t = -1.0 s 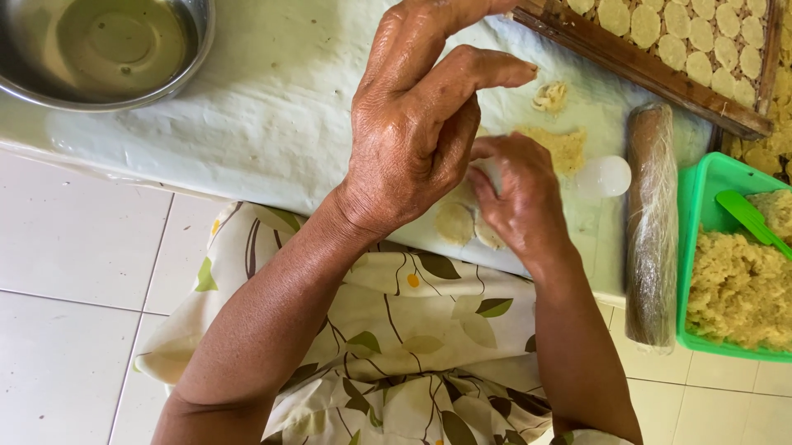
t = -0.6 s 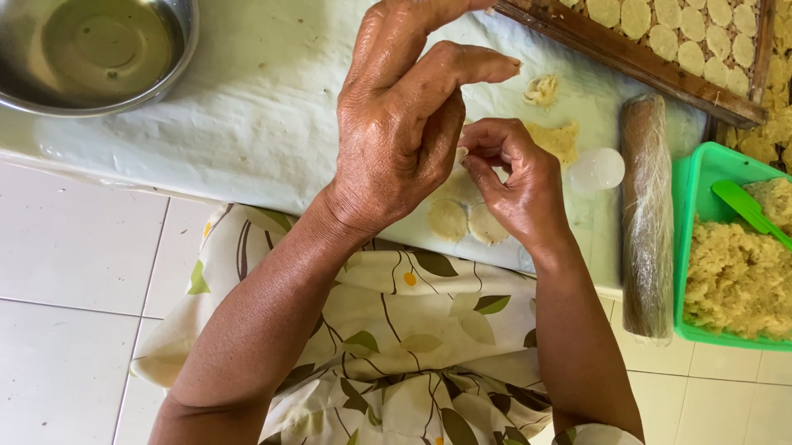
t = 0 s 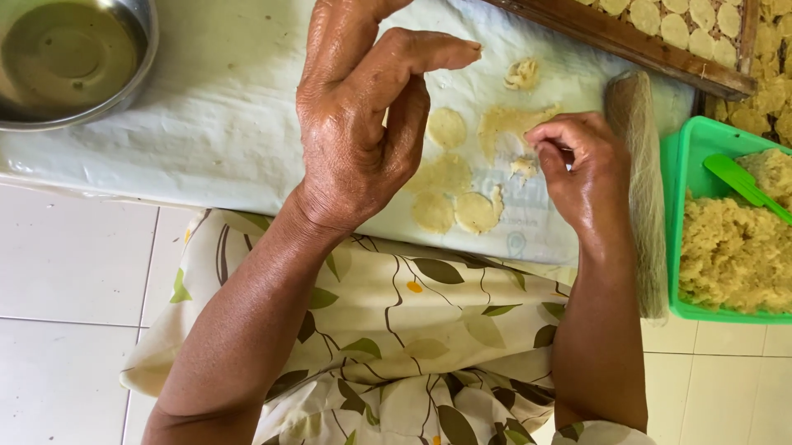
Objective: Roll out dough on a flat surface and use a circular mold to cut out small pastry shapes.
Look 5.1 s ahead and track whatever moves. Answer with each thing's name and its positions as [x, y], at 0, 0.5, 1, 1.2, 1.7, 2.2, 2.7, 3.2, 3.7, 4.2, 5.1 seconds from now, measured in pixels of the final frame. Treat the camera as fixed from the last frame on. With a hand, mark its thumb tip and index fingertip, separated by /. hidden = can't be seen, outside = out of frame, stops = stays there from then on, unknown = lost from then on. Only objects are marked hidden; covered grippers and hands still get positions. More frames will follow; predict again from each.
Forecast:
right hand: [543, 152]/[534, 136] [549, 162]/[528, 142] [525, 215]/[482, 190] [518, 219]/[475, 192] [504, 219]/[465, 202] [504, 218]/[470, 199] [492, 222]/[460, 207] [499, 221]/[466, 201] [503, 216]/[470, 196] [489, 226]/[455, 210] [523, 215]/[502, 198]

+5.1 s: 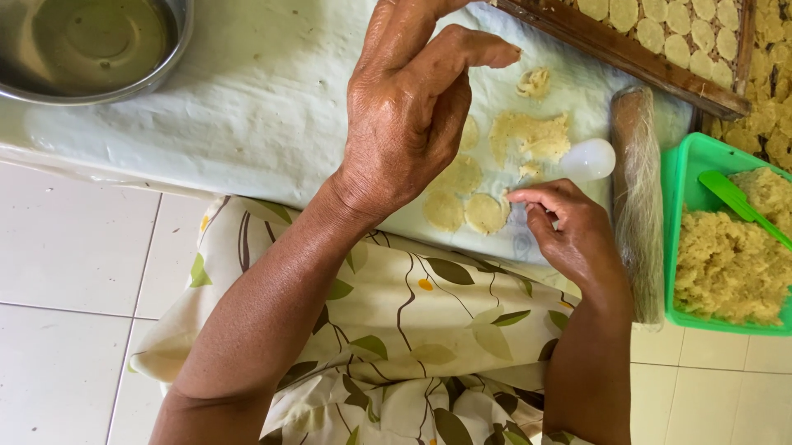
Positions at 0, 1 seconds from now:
thin strip of dough trimming: [505, 204] [504, 240]
right hand: [533, 215]/[513, 197] [511, 261]/[513, 242]

